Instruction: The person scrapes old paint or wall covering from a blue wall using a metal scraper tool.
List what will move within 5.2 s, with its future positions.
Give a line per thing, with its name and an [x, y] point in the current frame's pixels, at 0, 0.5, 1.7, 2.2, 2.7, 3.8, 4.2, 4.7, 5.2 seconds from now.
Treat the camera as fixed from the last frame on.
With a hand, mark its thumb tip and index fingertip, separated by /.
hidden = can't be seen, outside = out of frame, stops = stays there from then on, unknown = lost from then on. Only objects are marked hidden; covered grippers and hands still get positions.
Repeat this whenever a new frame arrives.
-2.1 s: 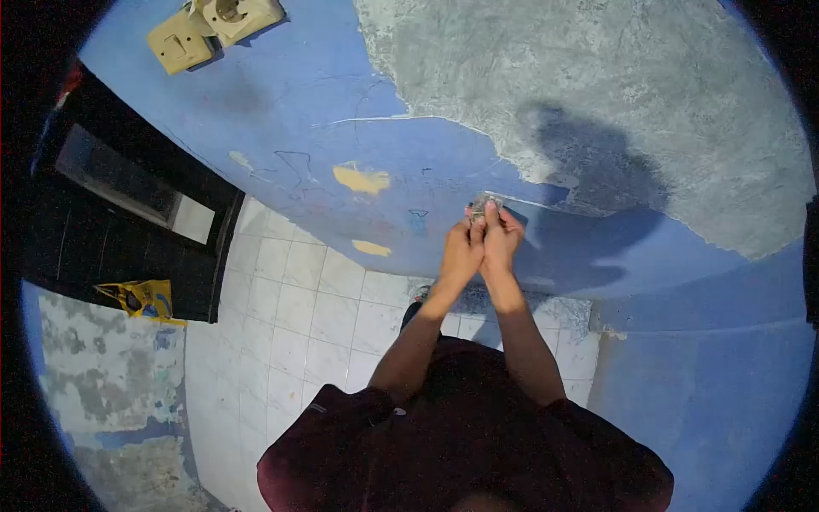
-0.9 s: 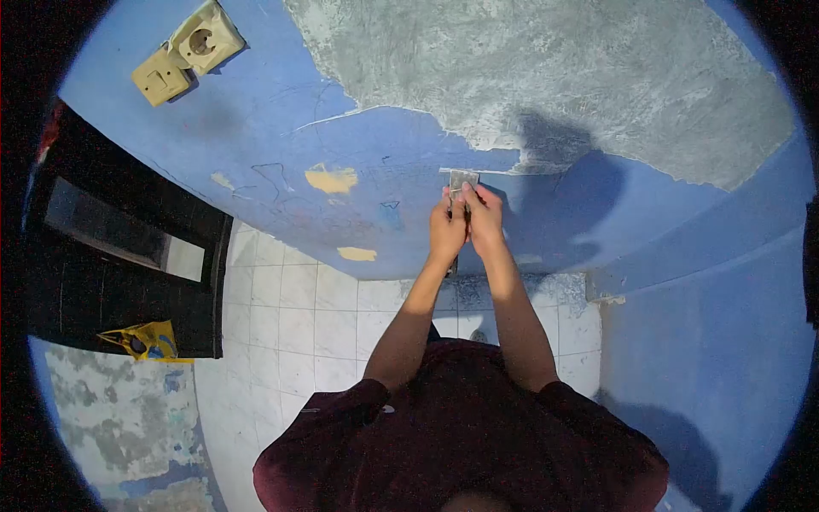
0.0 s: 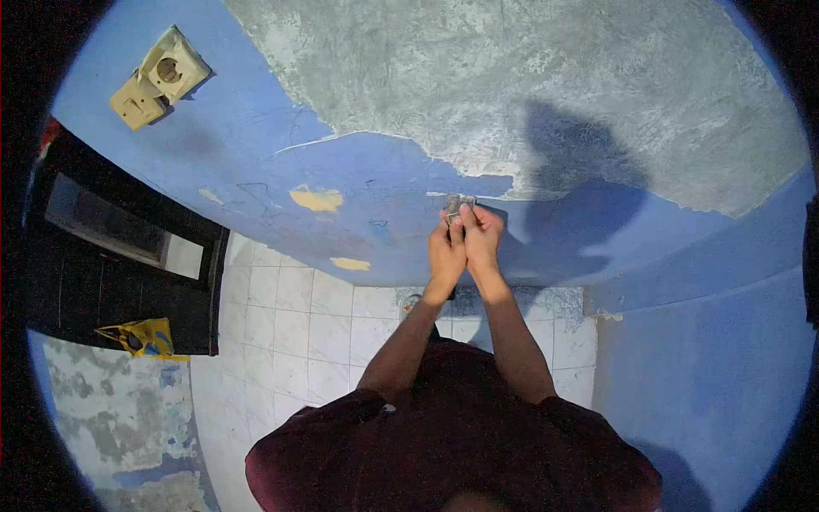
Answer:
metal scraper with black handle: [456, 212] [456, 211] [462, 217] [471, 217] [471, 213] [470, 212] [460, 208] [465, 215] [483, 216]
left hand: [459, 217]/[464, 223] [459, 219]/[466, 220] [462, 222]/[453, 230] [472, 220]/[476, 231] [476, 221]/[479, 233] [475, 218]/[477, 229] [461, 211]/[453, 220] [464, 220]/[463, 235] [486, 223]/[492, 240]
right hand: [464, 206]/[458, 216] [463, 206]/[457, 217] [485, 248]/[484, 237] [479, 212]/[472, 222] [477, 206]/[470, 218] [479, 212]/[474, 219] [515, 230]/[507, 230] [477, 233]/[470, 234] [493, 212]/[483, 213]

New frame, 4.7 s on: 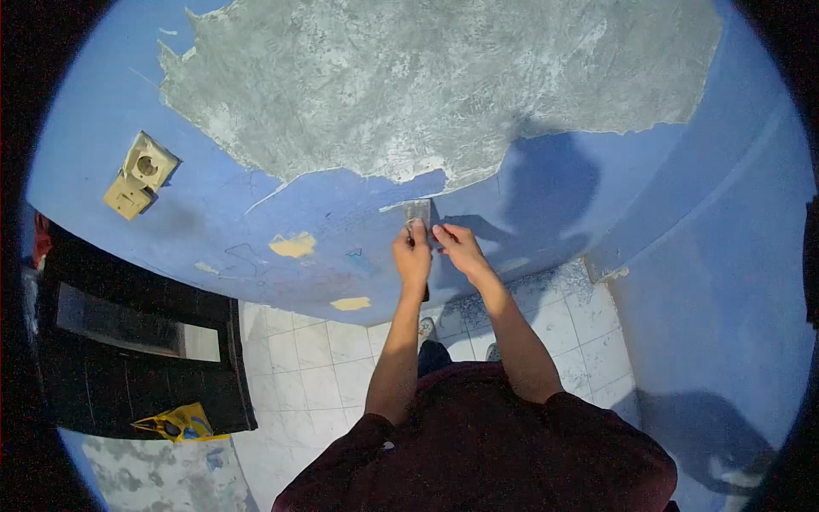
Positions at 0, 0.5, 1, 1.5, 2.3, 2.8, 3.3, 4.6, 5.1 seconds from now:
metal scraper with black handle: [417, 218] [433, 213] [436, 211] [436, 211] [481, 230] [439, 221] [430, 214] [422, 213] [418, 226]
left hand: [417, 221]/[423, 236] [437, 217]/[449, 231] [441, 213]/[450, 222] [442, 210]/[452, 222] [476, 236]/[483, 247] [438, 226]/[446, 228] [431, 215]/[441, 221] [421, 213]/[420, 220] [417, 225]/[421, 237]
right hand: [435, 230]/[432, 234] [439, 206]/[433, 211] [443, 202]/[435, 213] [442, 201]/[440, 216] [485, 220]/[476, 229] [444, 215]/[439, 226] [434, 202]/[433, 216] [465, 230]/[467, 229] [459, 243]/[456, 237]

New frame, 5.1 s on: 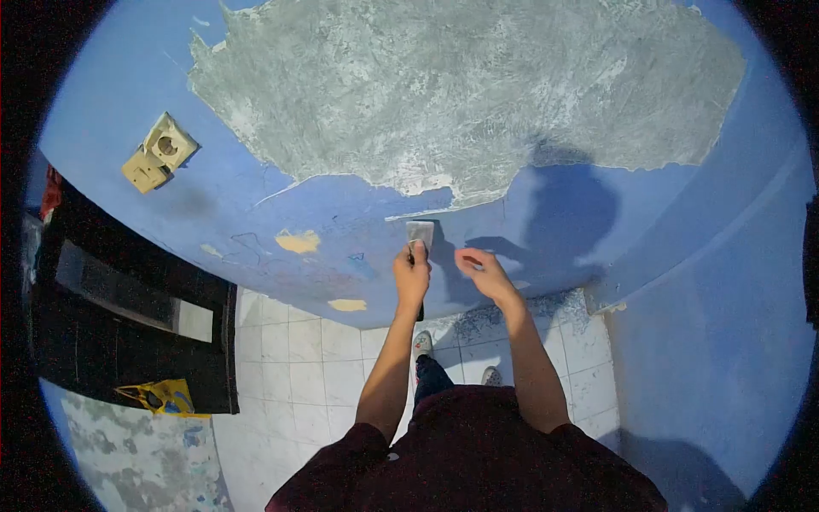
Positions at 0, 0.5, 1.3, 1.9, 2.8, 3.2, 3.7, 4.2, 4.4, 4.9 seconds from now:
metal scraper with black handle: [420, 239] [395, 233] [396, 232] [397, 233] [376, 235] [380, 230] [396, 250] [394, 207] [394, 207] [394, 218]
left hand: [419, 239]/[422, 250] [396, 240]/[406, 245] [396, 234]/[406, 244] [398, 234]/[407, 243] [373, 236]/[372, 243] [386, 230]/[377, 236] [400, 252]/[406, 262] [396, 246]/[389, 243] [407, 252]/[399, 245] [411, 263]/[405, 253]
right hand: [458, 261]/[456, 254] [397, 231]/[397, 236] [400, 221]/[398, 226] [408, 221]/[404, 230] [389, 228]/[382, 233] [410, 250]/[406, 258] [400, 238]/[398, 250] [379, 198]/[389, 208] [378, 204]/[385, 212] [377, 214]/[384, 224]

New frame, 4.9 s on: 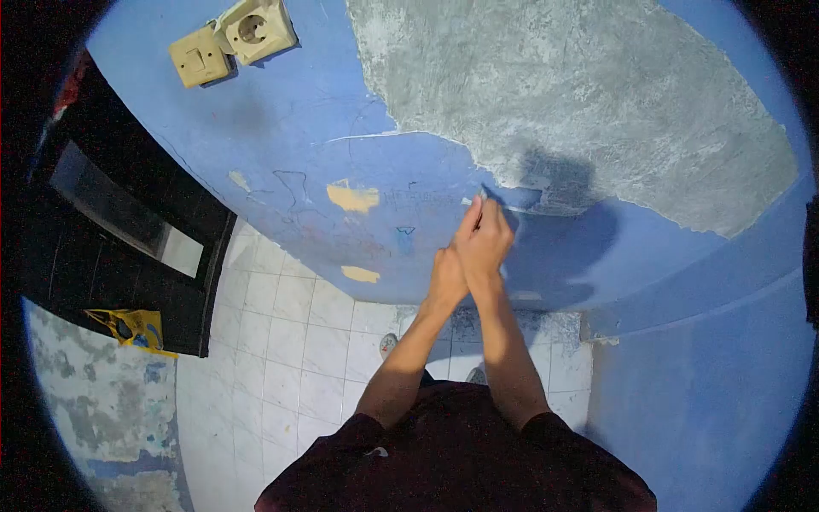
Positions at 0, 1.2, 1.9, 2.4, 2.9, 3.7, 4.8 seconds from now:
metal scraper with black handle: [481, 205] [476, 212] [482, 185] [488, 182] [485, 181] [458, 215] [460, 217]
left hand: [480, 255]/[474, 242] [479, 265]/[472, 251] [489, 244]/[483, 231] [485, 244]/[479, 233] [492, 247]/[485, 237] [465, 261]/[459, 252] [461, 222]/[462, 230]
right hand: [474, 196]/[477, 208] [472, 213]/[474, 228] [483, 181]/[484, 199] [481, 185]/[483, 200] [483, 176]/[486, 191] [455, 216]/[458, 226] [467, 209]/[457, 213]

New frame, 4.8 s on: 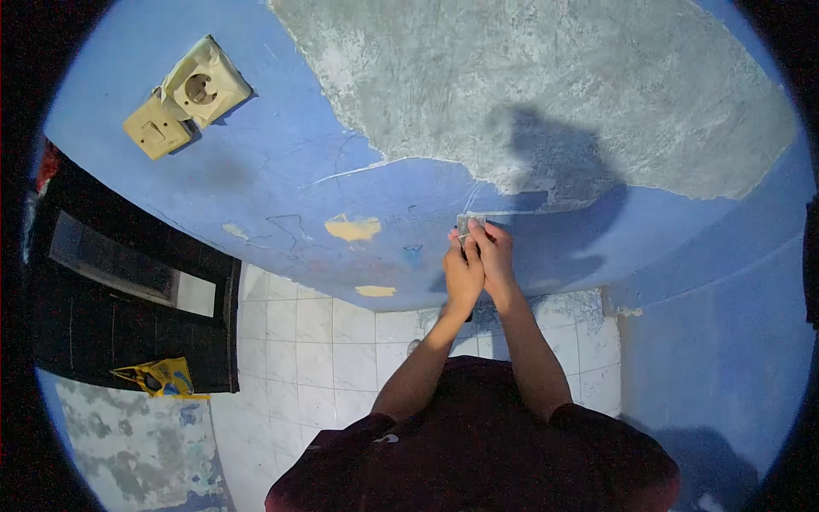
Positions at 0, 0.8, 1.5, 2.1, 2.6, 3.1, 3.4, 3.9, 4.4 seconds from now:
metal scraper with black handle: [466, 230] [474, 232] [467, 232] [472, 228] [472, 226] [471, 227] [458, 229] [508, 275] [480, 285]
left hand: [469, 236]/[471, 242] [475, 237]/[485, 240] [469, 234]/[469, 242] [470, 229]/[482, 245] [468, 229]/[481, 242] [467, 228]/[473, 231] [464, 228]/[460, 236] [451, 339]/[453, 310] [483, 301]/[490, 318]
right hand: [472, 222]/[462, 227] [479, 221]/[472, 229] [470, 221]/[462, 228] [475, 220]/[470, 226] [473, 220]/[467, 222] [473, 216]/[466, 223] [472, 217]/[460, 222] [518, 239]/[507, 243] [493, 244]/[479, 245]

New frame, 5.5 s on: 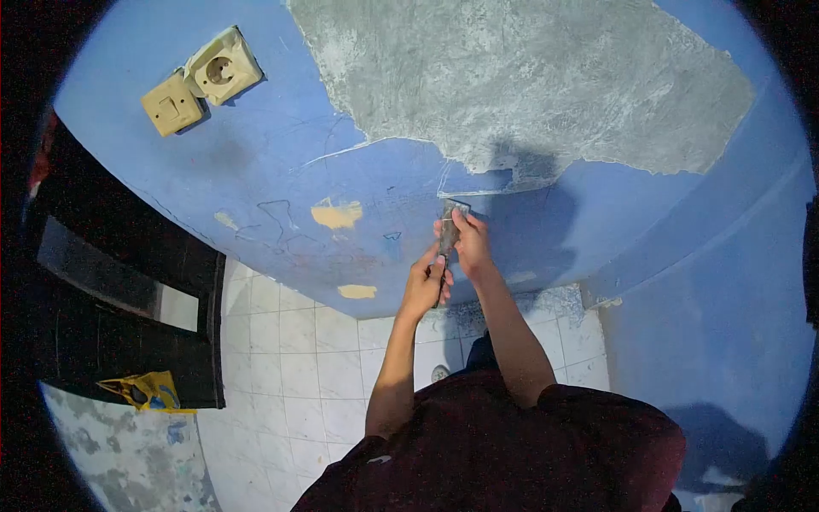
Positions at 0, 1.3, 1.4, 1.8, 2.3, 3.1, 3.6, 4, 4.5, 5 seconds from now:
metal scraper with black handle: [447, 241] [446, 212] [443, 210] [442, 208] [445, 208] [450, 210] [448, 210] [455, 202] [452, 210] [452, 209]
left hand: [442, 255]/[446, 241] [449, 215]/[451, 213] [446, 215]/[448, 213] [445, 212]/[447, 213] [449, 210]/[452, 210] [447, 213]/[456, 227] [448, 211]/[455, 221] [458, 201]/[467, 214] [456, 209]/[465, 224] [459, 209]/[469, 221]

